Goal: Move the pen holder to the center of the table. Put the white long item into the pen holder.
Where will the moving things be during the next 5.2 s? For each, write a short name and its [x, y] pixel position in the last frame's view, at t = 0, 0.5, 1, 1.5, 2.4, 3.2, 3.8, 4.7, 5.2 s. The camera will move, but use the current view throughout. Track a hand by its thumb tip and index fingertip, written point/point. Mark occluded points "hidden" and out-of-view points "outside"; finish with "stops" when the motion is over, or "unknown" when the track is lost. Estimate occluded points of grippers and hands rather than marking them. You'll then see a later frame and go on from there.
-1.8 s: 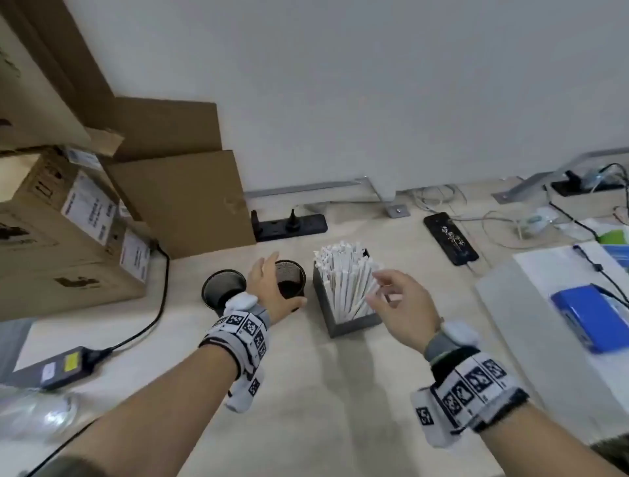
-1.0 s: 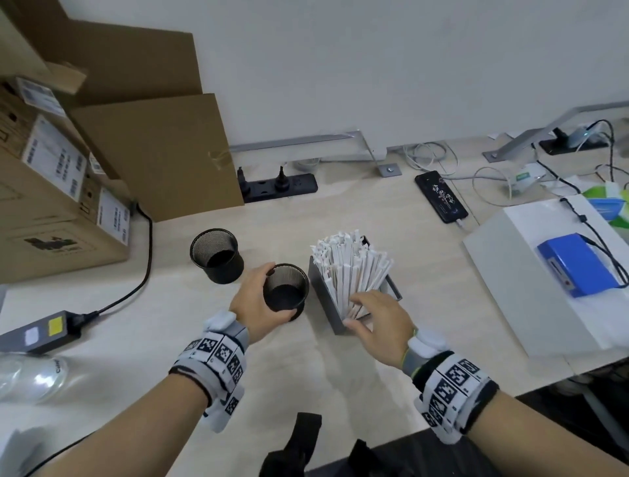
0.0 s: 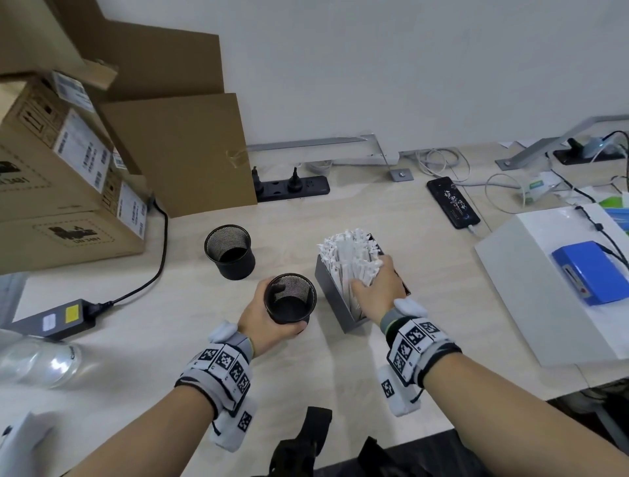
black mesh pen holder: [290, 300] [292, 315] [294, 323] [290, 326] [289, 327] [299, 328] [292, 327] [289, 318] [294, 319]
bunch of white wrapped straws: [366, 274] [377, 273] [397, 257] [295, 308] [289, 310] [300, 307] [296, 310] [286, 305] [289, 306]
left hand: [305, 325]/[283, 284] [306, 340]/[289, 295] [301, 352]/[286, 305] [308, 348]/[292, 304] [307, 343]/[292, 309] [316, 348]/[296, 304] [314, 350]/[291, 310] [307, 343]/[285, 299] [310, 347]/[290, 303]
right hand: [356, 278]/[371, 263] [365, 258]/[371, 261] [395, 219]/[398, 226] [276, 291]/[286, 287] [290, 280]/[296, 259] [284, 288]/[292, 261] [280, 298]/[286, 267] [343, 281]/[365, 265] [366, 260]/[378, 260]

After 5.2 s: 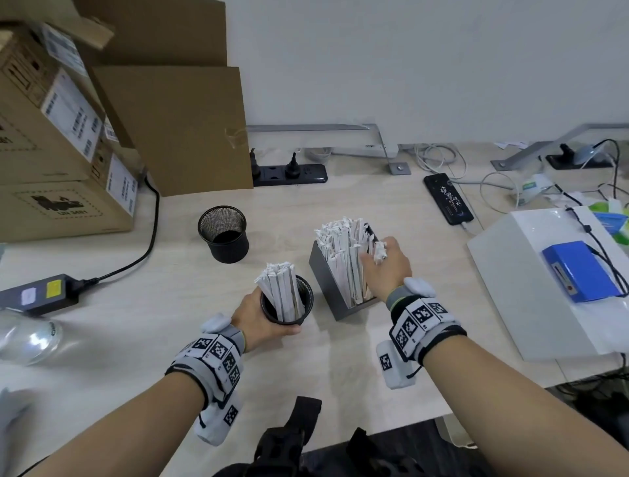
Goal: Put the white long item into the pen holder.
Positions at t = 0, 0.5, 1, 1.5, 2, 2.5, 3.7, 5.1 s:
black mesh pen holder: [287, 304] [287, 303] [288, 304] [286, 307] [276, 312] [289, 309] [288, 310] [292, 304]
bunch of white wrapped straws: [376, 259] [391, 248] [340, 246] [292, 288] hidden hidden hidden hidden
bunch of white wrapped straws: hidden hidden hidden hidden hidden hidden [362, 257] [295, 268]
left hand: [302, 332]/[283, 288] [303, 329]/[284, 290] [300, 325]/[287, 296] [300, 325]/[289, 299] [293, 327]/[281, 315] [302, 328]/[288, 303] [301, 327]/[288, 302] [309, 320]/[291, 284]
right hand: [362, 248]/[374, 249] [376, 222]/[380, 235] [336, 203]/[340, 225] [275, 270]/[287, 240] [260, 294]/[272, 247] [313, 257]/[321, 234] [338, 252]/[357, 248] [286, 257]/[303, 221]

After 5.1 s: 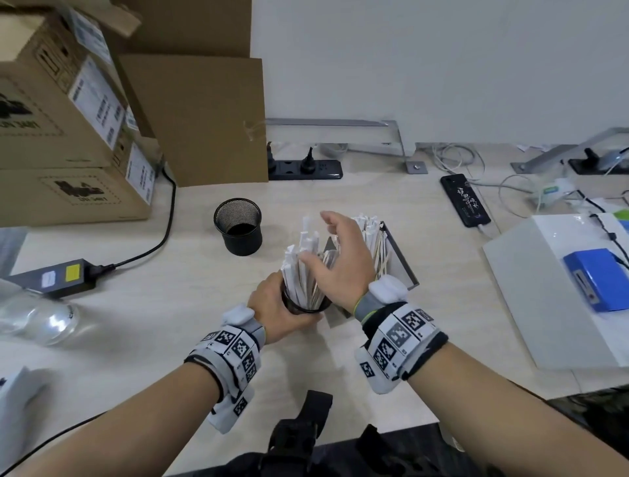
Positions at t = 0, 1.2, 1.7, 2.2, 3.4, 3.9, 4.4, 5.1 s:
black mesh pen holder: [305, 299] [309, 303] [290, 294] [292, 296] [298, 299] [301, 303] [307, 303] [312, 297]
bunch of white wrapped straws: [311, 264] [311, 283] hidden hidden hidden hidden hidden hidden
bunch of white wrapped straws: hidden hidden hidden hidden [375, 251] [400, 241] [387, 237] [327, 265]
left hand: [321, 316]/[304, 280] [321, 321]/[303, 283] [316, 309]/[298, 285] [309, 315]/[291, 287] [318, 310]/[303, 285] [321, 298]/[297, 269] [325, 303]/[301, 265] [330, 305]/[308, 261]
right hand: [302, 252]/[320, 217] [293, 254]/[304, 232] [276, 273]/[286, 230] [356, 253]/[367, 234] [357, 257]/[359, 259] [385, 219]/[386, 228] [385, 207]/[378, 225] [324, 236]/[337, 209]

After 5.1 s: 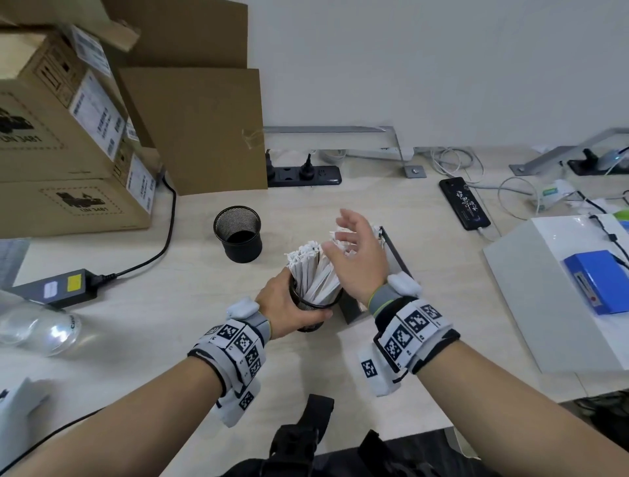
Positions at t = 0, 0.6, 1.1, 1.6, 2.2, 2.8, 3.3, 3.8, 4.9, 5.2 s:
black mesh pen holder: [313, 304] [304, 306] [304, 306] [299, 307] [299, 306] [301, 305] [304, 307] [307, 300] [293, 288] [287, 269]
bunch of white wrapped straws: hidden hidden hidden hidden hidden [372, 255] [382, 220] [323, 257] hidden hidden
left hand: [330, 311]/[308, 268] [323, 307]/[298, 271] [324, 309]/[301, 271] [318, 309]/[295, 273] [320, 308]/[296, 274] [322, 307]/[296, 273] [325, 306]/[301, 269] [329, 305]/[306, 266] [308, 294]/[290, 263] [306, 273]/[281, 249]
right hand: [323, 243]/[336, 215] [356, 242]/[355, 232] [404, 290]/[403, 281] [360, 260]/[361, 258] [350, 271]/[361, 275] [361, 268]/[360, 265] [373, 198]/[378, 202] [315, 232]/[327, 215] [331, 241]/[334, 217] [343, 259]/[348, 239]

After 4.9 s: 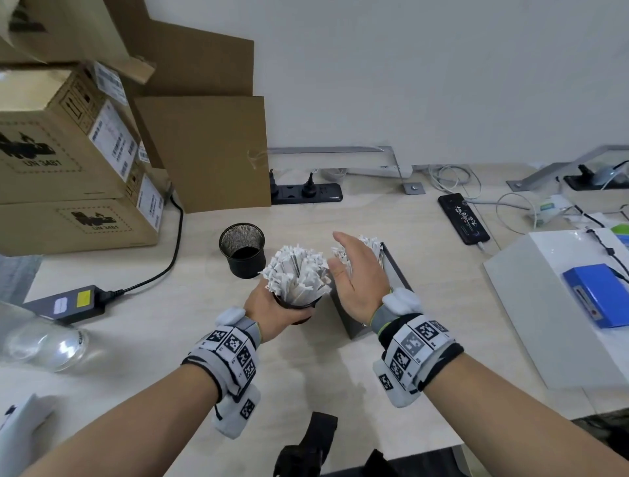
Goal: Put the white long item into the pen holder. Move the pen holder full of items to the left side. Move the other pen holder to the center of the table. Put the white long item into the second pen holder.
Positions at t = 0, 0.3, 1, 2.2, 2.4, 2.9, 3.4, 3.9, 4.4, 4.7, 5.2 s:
black mesh pen holder: [296, 303] [290, 284] [297, 268] stops
black mesh pen holder: [243, 250] [243, 250] [243, 250] [294, 300] [309, 306] [309, 307] [316, 308] [328, 307] [320, 316] [306, 318] [302, 321]
bunch of white wrapped straws: hidden hidden hidden hidden hidden [367, 272] [393, 262] [363, 265] [327, 288] [312, 279] [300, 294]
left hand: [311, 309]/[293, 278] [308, 288]/[284, 265] [283, 282]/[270, 280] [308, 324]/[285, 281] [321, 330]/[301, 286] [319, 331]/[302, 288] [331, 329]/[312, 285] [346, 330]/[329, 278] [343, 336]/[326, 287] [328, 323]/[307, 287] [317, 342]/[296, 298]
right hand: [332, 257]/[336, 234] [345, 274]/[349, 254] [340, 293]/[349, 264] [353, 272]/[374, 259] [344, 279]/[369, 262] [349, 280]/[358, 281] [381, 238]/[385, 251] [356, 228]/[357, 247] [321, 274]/[322, 250] [372, 257]/[375, 249] [347, 287]/[351, 279]

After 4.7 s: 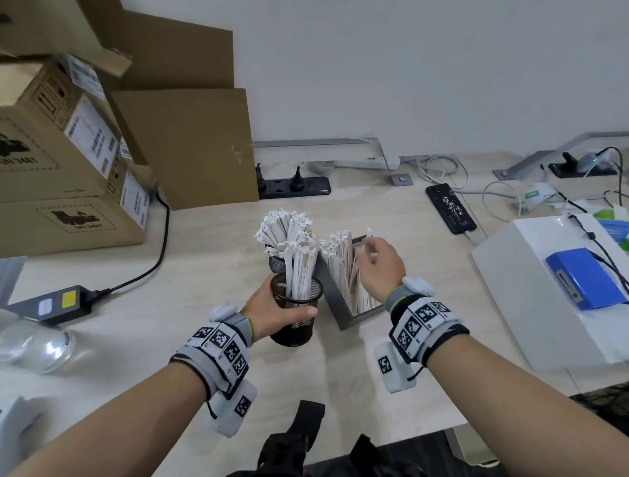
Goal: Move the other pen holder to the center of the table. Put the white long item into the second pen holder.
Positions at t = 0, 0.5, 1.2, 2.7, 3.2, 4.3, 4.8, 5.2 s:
black mesh pen holder: [295, 310] [291, 314] [296, 314] [305, 309] [313, 299] [310, 294] [312, 302] [288, 310]
bunch of white wrapped straws: [300, 271] [289, 286] [293, 287] [308, 272] [311, 266] hidden hidden hidden
bunch of white wrapped straws: hidden hidden [350, 258] [372, 214] [350, 239] [317, 272] [316, 278] [291, 280]
left hand: [316, 314]/[295, 280] [306, 334]/[285, 291] [311, 331]/[286, 289] [323, 317]/[301, 280] [332, 313]/[313, 268] [330, 310]/[311, 263] [329, 322]/[310, 271] [299, 322]/[281, 282]
right hand: [359, 248]/[362, 240] [336, 279]/[339, 271] [342, 275]/[345, 271] [367, 177]/[362, 214] [346, 201]/[341, 244] [306, 245]/[315, 220] [309, 252]/[309, 246] [359, 245]/[362, 241]

